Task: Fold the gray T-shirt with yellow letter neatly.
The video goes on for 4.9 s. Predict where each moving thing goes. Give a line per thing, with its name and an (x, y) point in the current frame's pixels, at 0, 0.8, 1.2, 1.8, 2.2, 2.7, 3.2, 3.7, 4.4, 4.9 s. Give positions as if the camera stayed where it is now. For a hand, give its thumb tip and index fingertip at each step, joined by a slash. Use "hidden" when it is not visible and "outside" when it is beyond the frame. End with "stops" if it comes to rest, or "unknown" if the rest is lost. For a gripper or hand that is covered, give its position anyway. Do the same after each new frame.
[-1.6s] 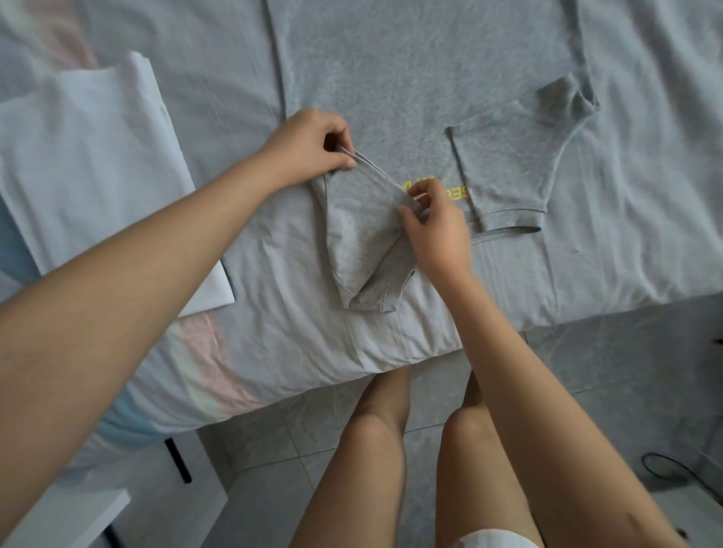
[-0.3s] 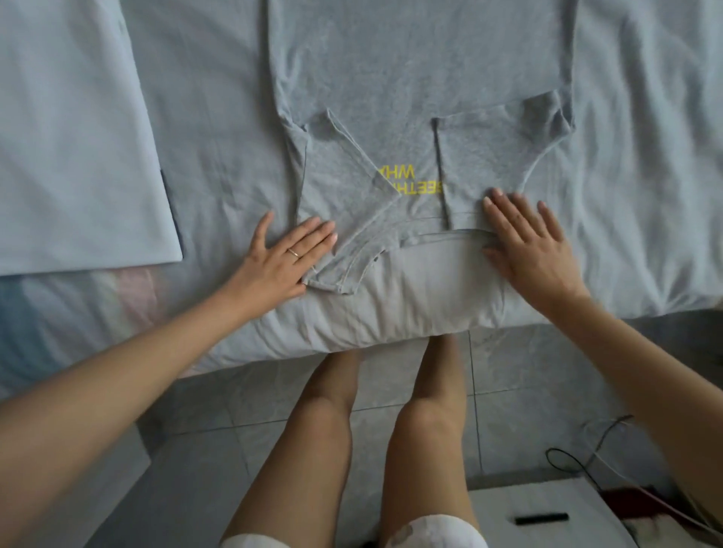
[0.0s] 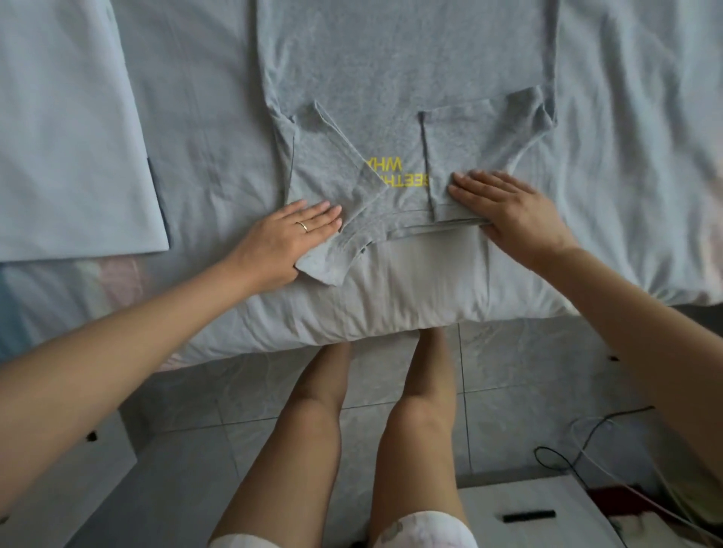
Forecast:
gray T-shirt with yellow letters: (407, 96) (393, 178) (392, 165) (394, 167) (393, 168) (396, 166) (393, 167) (377, 161) (323, 175) (311, 179)
left hand: (292, 246)/(334, 217) (278, 141)/(281, 130) (275, 108)/(276, 111) (284, 214)/(280, 227) (286, 221)/(279, 229) (319, 151)/(304, 92) (307, 239)/(292, 198) (310, 227)/(328, 205) (297, 238)/(288, 247) (262, 252)/(261, 251)
right hand: (483, 221)/(454, 188) (485, 176)/(482, 154) (483, 154)/(489, 146) (506, 204)/(511, 188) (510, 212)/(511, 174) (437, 176)/(450, 127) (507, 231)/(543, 198) (449, 172)/(459, 161) (289, 118)/(280, 82) (255, 86)/(261, 78)

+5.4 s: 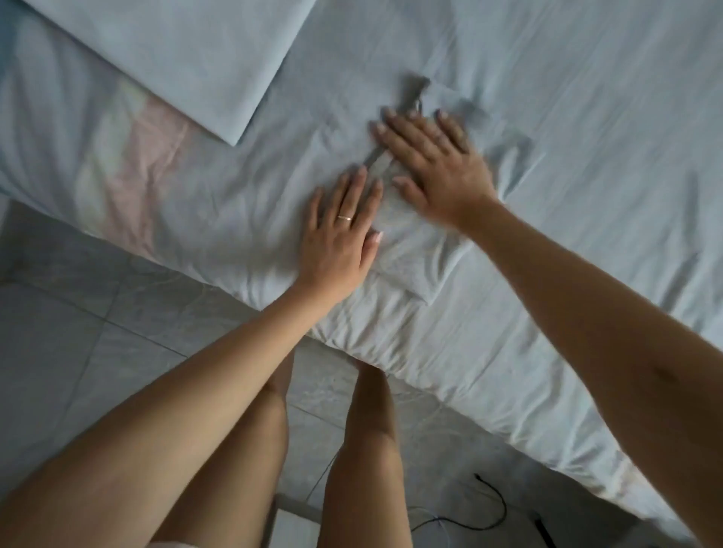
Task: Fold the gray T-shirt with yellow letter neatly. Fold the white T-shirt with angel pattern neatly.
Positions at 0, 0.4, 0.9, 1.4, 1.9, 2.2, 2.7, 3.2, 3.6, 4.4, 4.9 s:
gray T-shirt with yellow letters: (435, 203) (437, 196) (441, 195) outside outside outside outside outside outside hidden hidden
left hand: (374, 232)/(371, 188) (374, 234)/(372, 184) (372, 240)/(338, 221) outside (124, 2)/outside (110, 1)/outside outside (218, 86)/outside (240, 121)/(118, 27) (660, 389)/(711, 291) outside/(709, 307)
right hand: (389, 173)/(382, 130) (447, 205)/(470, 161) (422, 282)/(451, 269) outside (234, 91)/(229, 94) (259, 42)/(256, 36) outside outside (405, 121)/(410, 70) outside outside

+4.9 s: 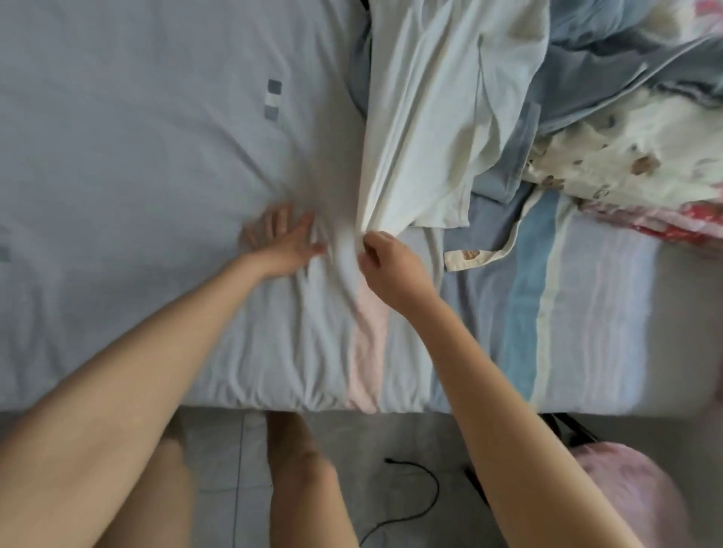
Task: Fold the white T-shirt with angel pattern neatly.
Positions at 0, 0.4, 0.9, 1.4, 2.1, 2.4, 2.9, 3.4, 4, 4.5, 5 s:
white T-shirt with angel print: (435, 113) (221, 173) hidden hidden hidden hidden hidden hidden hidden hidden hidden
left hand: (327, 230)/(308, 215) (58, 314)/(111, 269) unknown
right hand: (363, 251)/(371, 258) (147, 398)/(139, 462) unknown

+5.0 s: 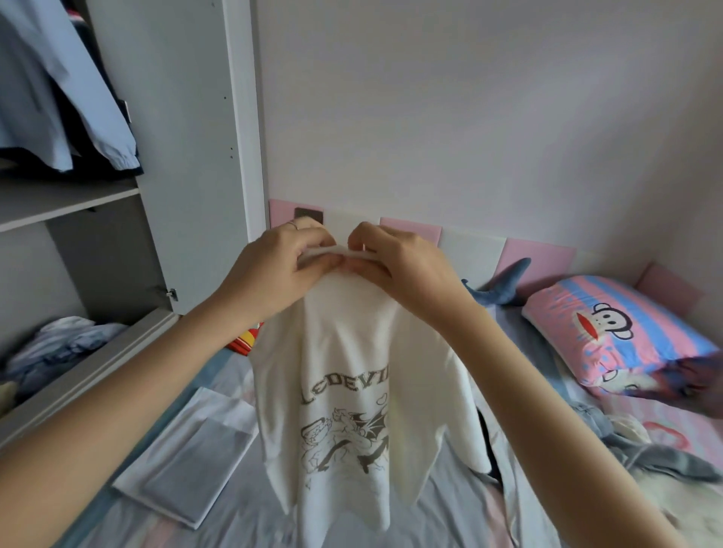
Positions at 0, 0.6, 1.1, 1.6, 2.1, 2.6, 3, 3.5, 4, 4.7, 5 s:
white T-shirt with angel print: (356, 395) (390, 397) (387, 378) (400, 367) (393, 391) (412, 396) (402, 392) (389, 492) (406, 344) (374, 371) (359, 441)
left hand: (342, 252)/(335, 253) (341, 383)/(341, 364) (293, 322)/(292, 304) (300, 308)/(302, 298) (302, 279)/(309, 284) (313, 293)/(314, 292) (309, 295)/(324, 295) (337, 379)/(335, 370) (336, 229)/(328, 224) (291, 392)/(294, 397) (264, 516)/(269, 516)
right hand: (345, 253)/(357, 246) (441, 233)/(435, 222) (444, 232)/(446, 238) (491, 229)/(487, 236) (500, 272)/(501, 278) (521, 286)/(539, 314) (506, 310)/(519, 348) (506, 471)/(500, 455) (534, 256)/(537, 261) (472, 428)/(469, 423) outside

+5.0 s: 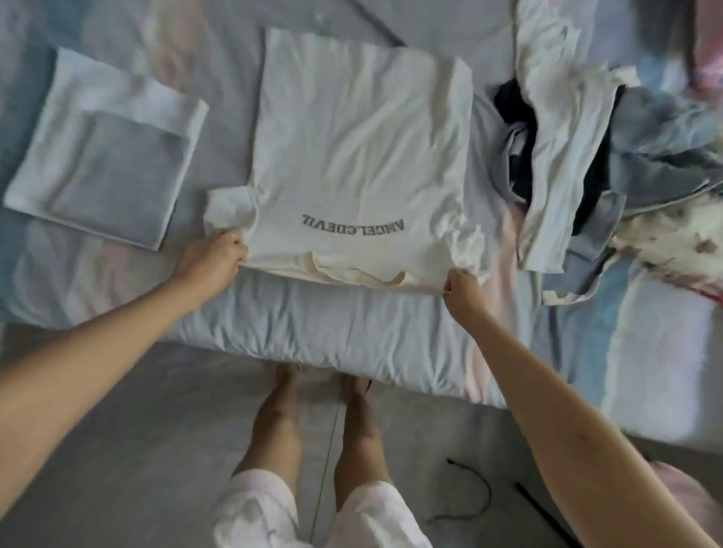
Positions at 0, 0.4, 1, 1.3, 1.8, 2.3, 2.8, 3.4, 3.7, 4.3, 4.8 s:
white T-shirt with angel print: (356, 169) (345, 217) (346, 220) (354, 211) (365, 198) (362, 189) (365, 186) (360, 196) (358, 203) (356, 199) (356, 196)
left hand: (228, 265)/(236, 266) (228, 321)/(239, 319) (331, 287)/(336, 261) (344, 185)/(344, 149) (357, 103)/(346, 69) (356, 105)/(347, 72) (351, 99)/(346, 72) (367, 89)/(363, 84) (366, 80)/(361, 78) (369, 82)/(372, 65) (382, 124)/(384, 91)
right hand: (456, 296)/(447, 294) (424, 341)/(423, 338) (373, 289)/(372, 266) (375, 182)/(380, 157) (393, 104)/(404, 81) (471, 94)/(474, 96) (412, 104)/(416, 99) (423, 96)/(427, 95) (428, 93)/(428, 94) (421, 95)/(424, 83) (434, 103)/(442, 82)

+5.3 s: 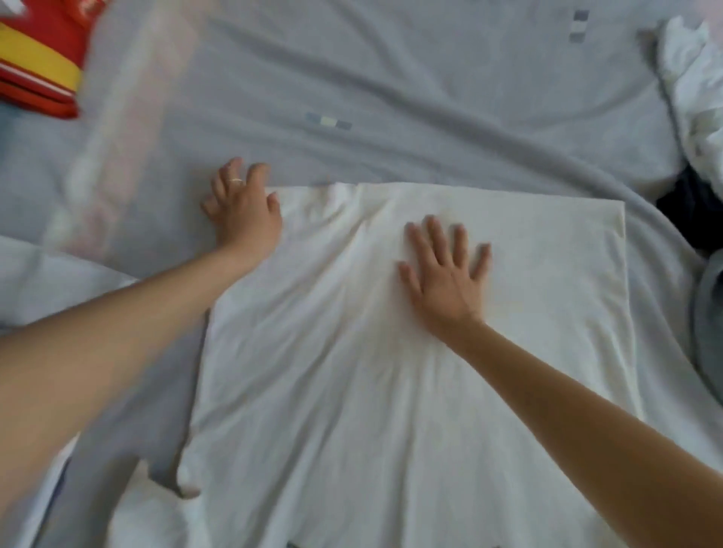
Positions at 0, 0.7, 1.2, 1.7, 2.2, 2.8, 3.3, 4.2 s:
white T-shirt with angel print: (407, 407) (410, 395) (417, 392) (411, 392) (396, 404) (397, 429) (399, 487) outside
left hand: (267, 196)/(262, 174) (202, 174)/(203, 178) (320, 294)/(339, 251) (333, 288)/(362, 252) (355, 230)/(351, 188) (438, 468)/(433, 405) outside outside
right hand: (405, 263)/(416, 223) (407, 263)/(420, 220) (406, 262)/(421, 220) (407, 263)/(420, 221) (405, 263)/(416, 220) (524, 458)/(515, 400) outside outside

